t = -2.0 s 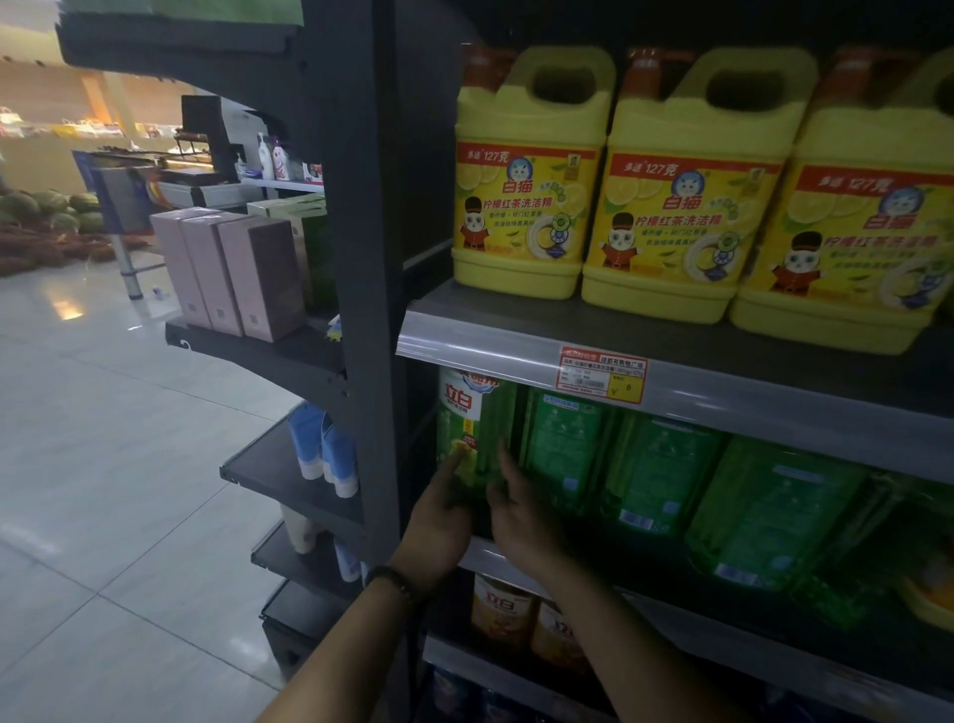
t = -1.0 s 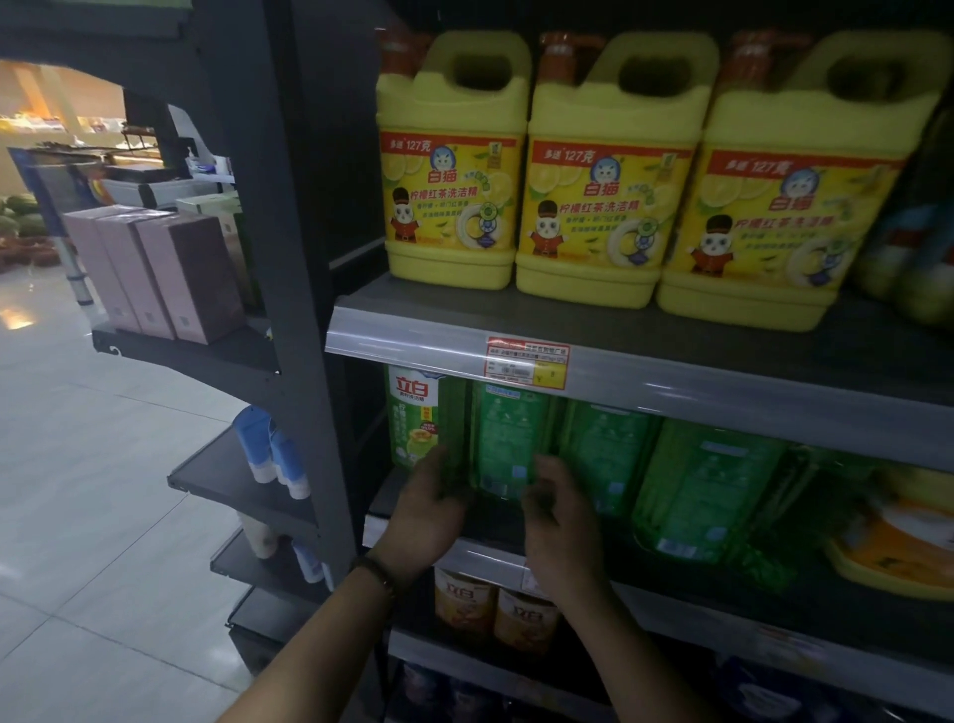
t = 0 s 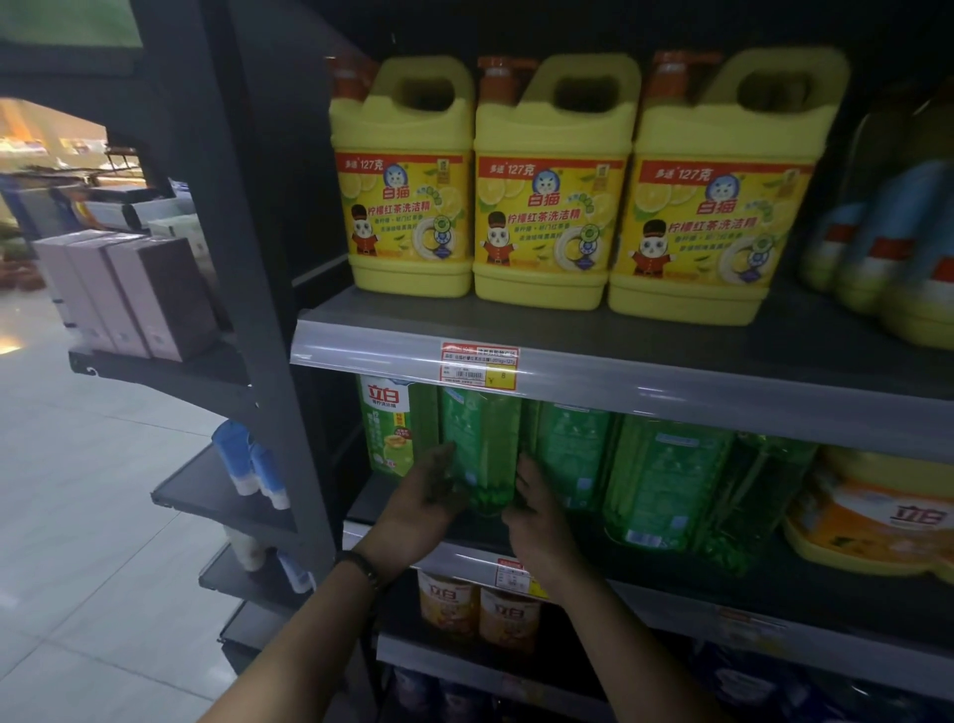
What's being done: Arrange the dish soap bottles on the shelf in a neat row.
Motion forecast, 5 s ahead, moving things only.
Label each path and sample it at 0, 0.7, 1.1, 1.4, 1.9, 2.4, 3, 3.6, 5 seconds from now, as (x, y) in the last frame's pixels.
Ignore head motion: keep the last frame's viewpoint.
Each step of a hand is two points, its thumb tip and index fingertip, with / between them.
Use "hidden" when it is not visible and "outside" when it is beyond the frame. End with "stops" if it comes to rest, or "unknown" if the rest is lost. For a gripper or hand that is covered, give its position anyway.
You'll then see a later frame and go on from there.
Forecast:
left hand: (456, 503)/(453, 458) (482, 466)/(472, 432) (457, 481)/(442, 457) (440, 456)/(445, 451) (433, 478)/(450, 440) (450, 484)/(471, 454) (566, 476)/(567, 429) (552, 497)/(557, 436) (549, 465)/(554, 440)
right hand: (501, 516)/(507, 459) (492, 545)/(449, 485) (486, 558)/(469, 480) (465, 543)/(464, 463) (461, 518)/(460, 458) (479, 534)/(468, 466) (557, 533)/(567, 484) (544, 547)/(551, 496) (549, 555)/(572, 491)

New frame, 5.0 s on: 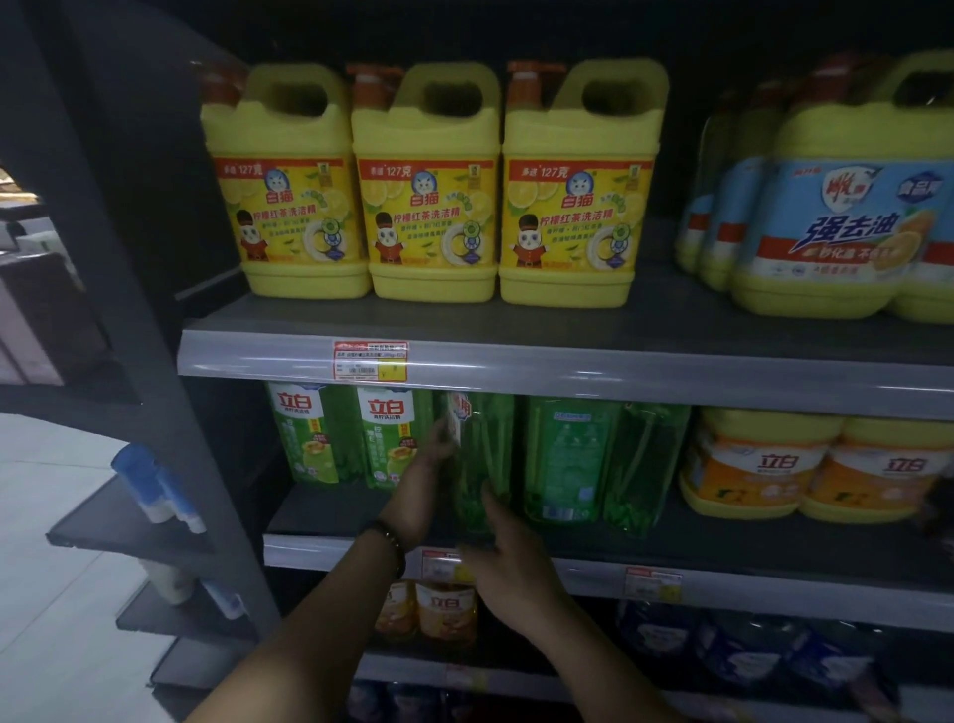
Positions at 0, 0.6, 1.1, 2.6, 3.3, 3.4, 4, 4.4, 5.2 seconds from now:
green dish soap bottle: (480, 455) (475, 451) (470, 440) stops
green dish soap bottle: (568, 459) (568, 459) (568, 459) (575, 463) (572, 459) (570, 456) (554, 470) (503, 471) (310, 457)
left hand: (461, 452)/(468, 428) (442, 458)/(454, 440) (445, 460)/(443, 440) (546, 480)/(553, 441) (529, 514)/(555, 493) (524, 491)/(545, 476) (536, 487)/(533, 438) (492, 531)/(483, 448) (307, 537)/(304, 462)
right hand: (464, 537)/(486, 474) (486, 546)/(465, 467) (469, 521)/(453, 456) (563, 532)/(599, 460) (524, 515)/(584, 468) (524, 504)/(588, 468) (561, 513)/(588, 470) (507, 528)/(522, 467) (320, 529)/(345, 447)

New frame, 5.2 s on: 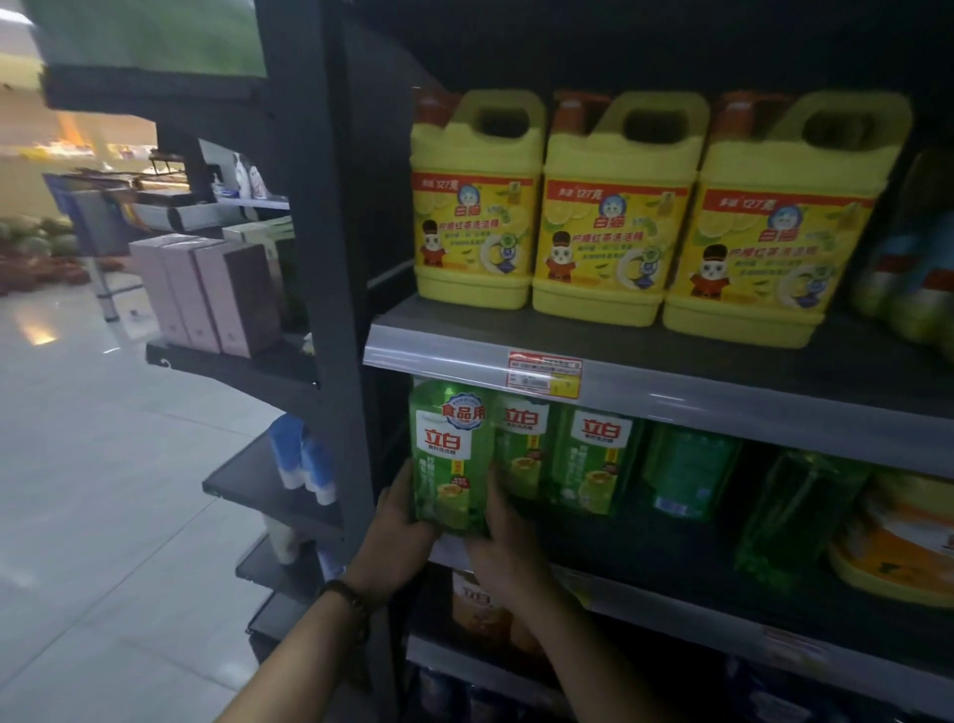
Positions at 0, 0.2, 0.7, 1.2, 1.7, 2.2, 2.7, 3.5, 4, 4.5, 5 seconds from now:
green dish soap bottle: (452, 455) (434, 452) stops
green dish soap bottle: (797, 519) (797, 519) (797, 519) (797, 519) (804, 519) (818, 522) (812, 525) (728, 516) (584, 484) (512, 466) (511, 465)
left hand: (445, 531)/(445, 459) (435, 522)/(429, 472) (420, 528)/(435, 490) (578, 551)/(590, 524) (790, 513)/(773, 491) (804, 498)/(851, 514) (802, 542)/(817, 514) (734, 567)/(756, 499) (552, 540)/(563, 471) (493, 528)/(497, 473) (504, 537)/(484, 476)
right hand: (453, 525)/(481, 450) (441, 518)/(466, 453) (459, 522)/(471, 451) (676, 576)/(683, 539) (796, 576)/(820, 532) (760, 574)/(814, 523) (796, 568)/(823, 521) (718, 561)/(722, 543) (592, 534)/(596, 525) (534, 525)/(537, 495) (523, 521)/(529, 498)

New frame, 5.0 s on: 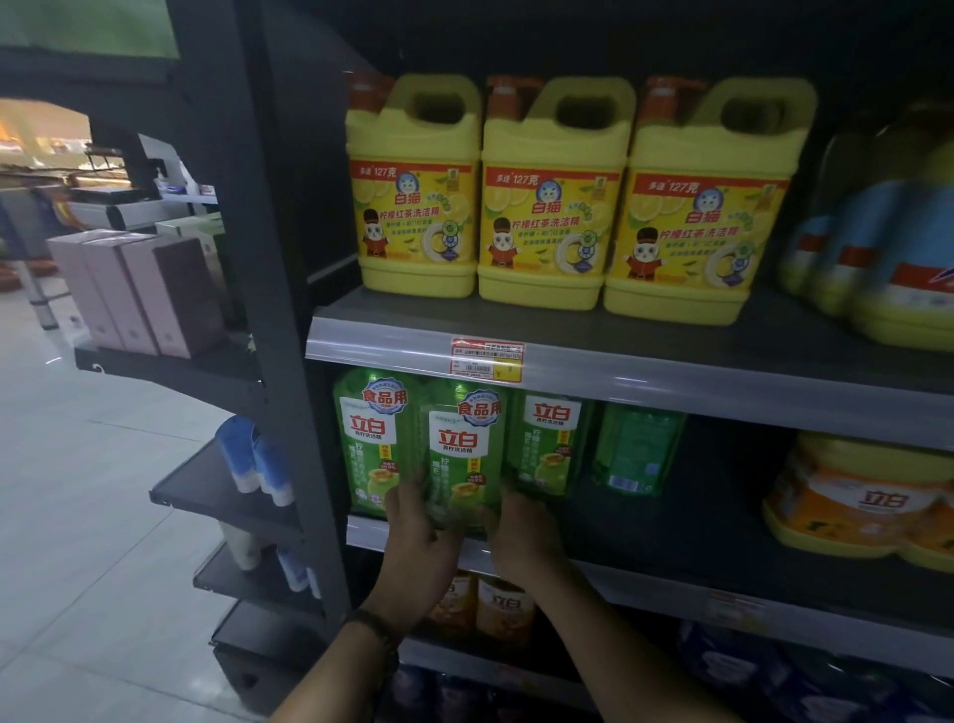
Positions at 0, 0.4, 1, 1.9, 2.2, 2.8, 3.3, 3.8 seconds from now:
green dish soap bottle: (637, 450) (637, 450) (637, 456) (665, 472) (669, 478) (647, 483) (592, 475) (552, 464)
left hand: (458, 524)/(436, 465) (579, 581)/(581, 533) (612, 557)/(642, 538) (645, 546)/(635, 510) (689, 546)/(664, 507) (659, 512)/(635, 465) (571, 522)/(548, 490) (531, 531)/(518, 494)
right hand: (479, 507)/(486, 484) (594, 507)/(593, 497) (637, 503)/(655, 476) (643, 525)/(676, 507) (646, 546)/(671, 526) (648, 530)/(674, 488) (593, 517)/(610, 486) (545, 503)/(565, 477)

